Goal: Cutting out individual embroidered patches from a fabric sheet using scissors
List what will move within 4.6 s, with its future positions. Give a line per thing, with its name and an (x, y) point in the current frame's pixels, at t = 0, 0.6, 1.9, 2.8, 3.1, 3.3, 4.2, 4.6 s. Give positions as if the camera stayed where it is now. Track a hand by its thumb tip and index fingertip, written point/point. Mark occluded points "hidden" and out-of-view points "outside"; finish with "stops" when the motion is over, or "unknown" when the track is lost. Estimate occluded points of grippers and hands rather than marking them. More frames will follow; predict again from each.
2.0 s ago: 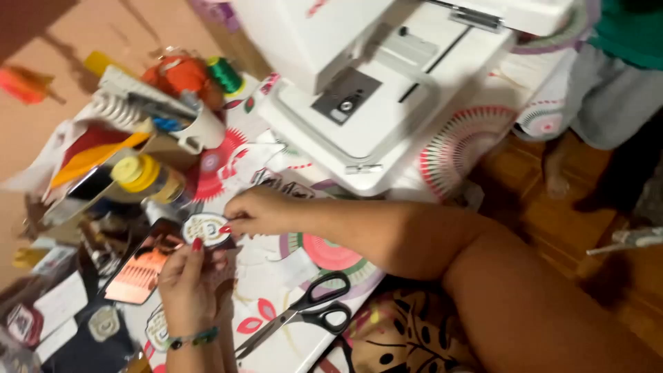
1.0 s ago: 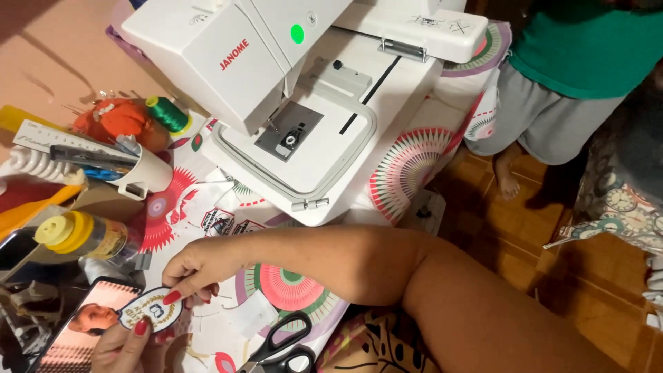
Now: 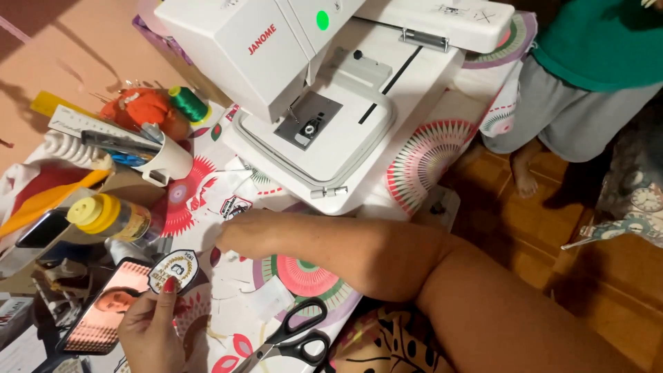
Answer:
small white lighter: (225, 247) (200, 233) (216, 265) (218, 262) (215, 259) (212, 265) (212, 263) (213, 254)
left hand: (171, 281)/(178, 307) (164, 284)/(176, 308) (177, 288)/(185, 288) (174, 293)/(183, 290) (177, 290)/(185, 288) stops
right hand: (240, 246)/(230, 255) (207, 241)/(194, 228) (198, 257)/(219, 275) (203, 254)/(224, 271) (201, 246)/(224, 266) (199, 255)/(222, 274) (201, 253)/(219, 272) (204, 244)/(220, 263)

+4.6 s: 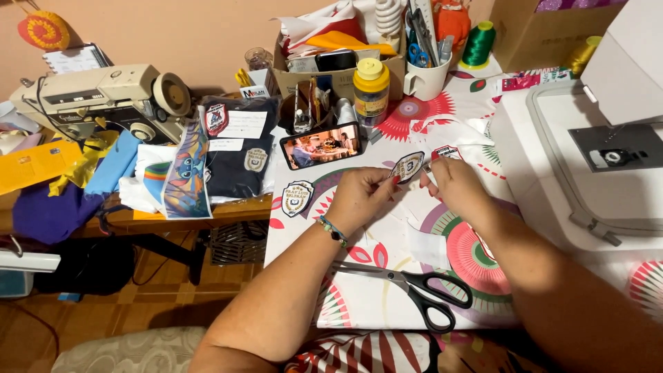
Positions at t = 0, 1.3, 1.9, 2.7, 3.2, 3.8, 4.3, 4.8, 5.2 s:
small white lighter: (431, 177) (444, 162) (432, 179) (413, 191) (413, 189) hidden hidden hidden hidden
left hand: (395, 180)/(397, 185) (384, 176)/(387, 181) (388, 172)/(387, 182) (395, 186)/(396, 179) (398, 185)/(399, 177) (400, 187)/(401, 179) stops
right hand: (434, 165)/(426, 188) (421, 169)/(419, 167) (433, 151)/(416, 177) (413, 174)/(414, 205) (415, 173)/(416, 199) (418, 169)/(420, 198) (418, 170)/(417, 197) (429, 164)/(427, 192) (432, 161)/(431, 188)

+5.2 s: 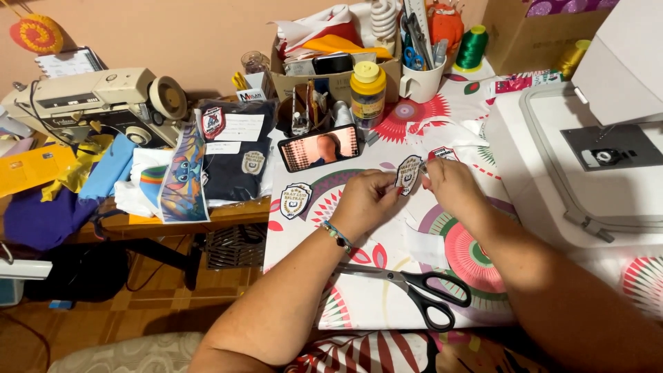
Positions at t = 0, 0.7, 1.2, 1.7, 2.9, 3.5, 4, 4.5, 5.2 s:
white and gold shield patch: (408, 174) (407, 175) (405, 172) (406, 174) (406, 189) stops
black-handled scissors: (394, 277) (394, 277) (394, 277) (394, 277) (401, 284) (475, 297) (455, 260) (450, 257) (451, 256)
small white lighter: hidden (427, 179) hidden hidden (419, 223) (419, 223) (419, 223) hidden hidden
left hand: (400, 191)/(400, 183) (397, 192)/(398, 184) (396, 189)/(397, 182) (394, 190)/(395, 182) (403, 194)/(409, 187) (407, 196)/(416, 182) (407, 196)/(420, 184) (407, 196)/(419, 185) (406, 194)/(418, 189)
right hand: (429, 162)/(428, 189) (426, 161)/(423, 189) (425, 167)/(425, 196) (432, 160)/(429, 184) (444, 325)/(424, 299) (496, 329)/(466, 284) (474, 302)/(461, 271) (468, 300)/(456, 269) (467, 309)/(459, 264)

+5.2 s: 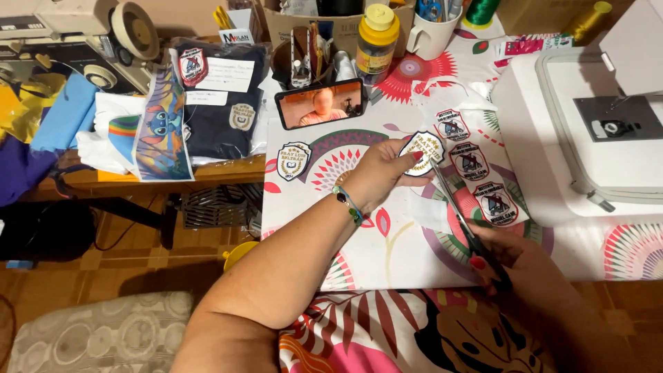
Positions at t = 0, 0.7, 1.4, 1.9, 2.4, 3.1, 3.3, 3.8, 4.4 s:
white and gold shield patch: (423, 153) (424, 155) (429, 169) (425, 170) (431, 183) (422, 174) (422, 174) (426, 176) (426, 170)
black-handled scissors: (460, 218) (461, 217) (465, 218) (464, 217) (466, 221) (464, 221) (464, 221) (466, 220) (480, 208)
left hand: (422, 154)/(433, 149) (424, 157)/(435, 156) (427, 173)/(439, 168) (424, 174)/(438, 164) (430, 184)/(437, 179) (421, 177)/(437, 163) (423, 176)/(436, 163) (429, 179)/(434, 178) (426, 170)/(433, 166)
right hand: (473, 268)/(467, 225) (476, 265)/(466, 224) (477, 263)/(469, 227) (476, 263)/(469, 228) (476, 268)/(464, 226) (476, 265)/(466, 230) (476, 265)/(468, 229) (473, 263)/(467, 227) (484, 251)/(482, 214)

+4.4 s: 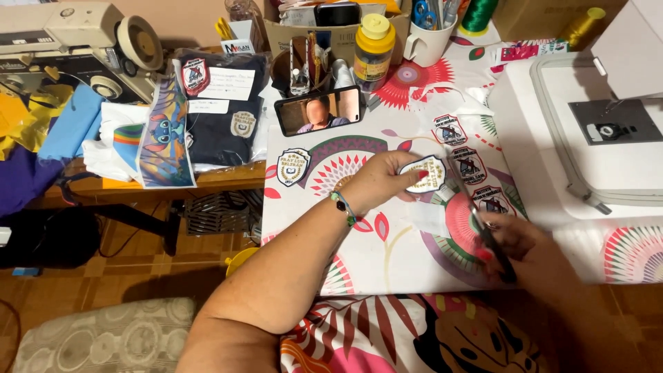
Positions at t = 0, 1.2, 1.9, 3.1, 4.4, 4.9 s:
white and gold shield patch: (424, 174) (406, 145) (408, 138) (408, 140) (414, 129) (412, 131)
black-handled scissors: (473, 210) (490, 213) stops
small white lighter: hidden (450, 115) (423, 154) (445, 131) (428, 152) (426, 152)
left hand: (424, 175)/(431, 170) (411, 146)/(415, 138) (400, 146)/(411, 130) (409, 139)/(411, 132) (406, 131)/(411, 126) (406, 134)/(411, 130)
right hand: (483, 254)/(480, 217) (453, 129)/(449, 114) (421, 132)/(412, 159) (425, 134)/(429, 132) (428, 129)/(417, 155) (427, 130)/(417, 158)

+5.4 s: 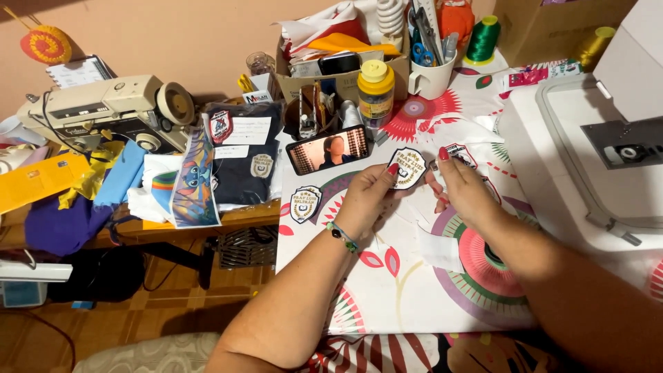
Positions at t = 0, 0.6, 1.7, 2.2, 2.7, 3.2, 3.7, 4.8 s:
white and gold shield patch: (407, 169) (407, 173) (407, 187) (408, 187) (400, 178) (402, 181) (410, 191) (404, 190)
black-handled scissors: (493, 254) (493, 254) (493, 254) (493, 254) (454, 199) (477, 214) (478, 221) (422, 239)
small white lighter: (439, 180) (448, 164) (442, 171) (441, 171) (435, 221) stops
left hand: (399, 168)/(408, 172) (397, 167)/(408, 169) (413, 178)/(413, 177) (414, 178)/(413, 175) (399, 174)/(392, 174) (398, 175)/(403, 173) (408, 184)/(411, 184) (402, 182)/(407, 179)
right hand: (444, 150)/(429, 180) (425, 166)/(421, 164) (421, 177)/(418, 172) (421, 181)/(416, 172) (453, 211)/(458, 209) (507, 250)/(498, 218) (509, 252)/(502, 210) (451, 267)/(430, 252)

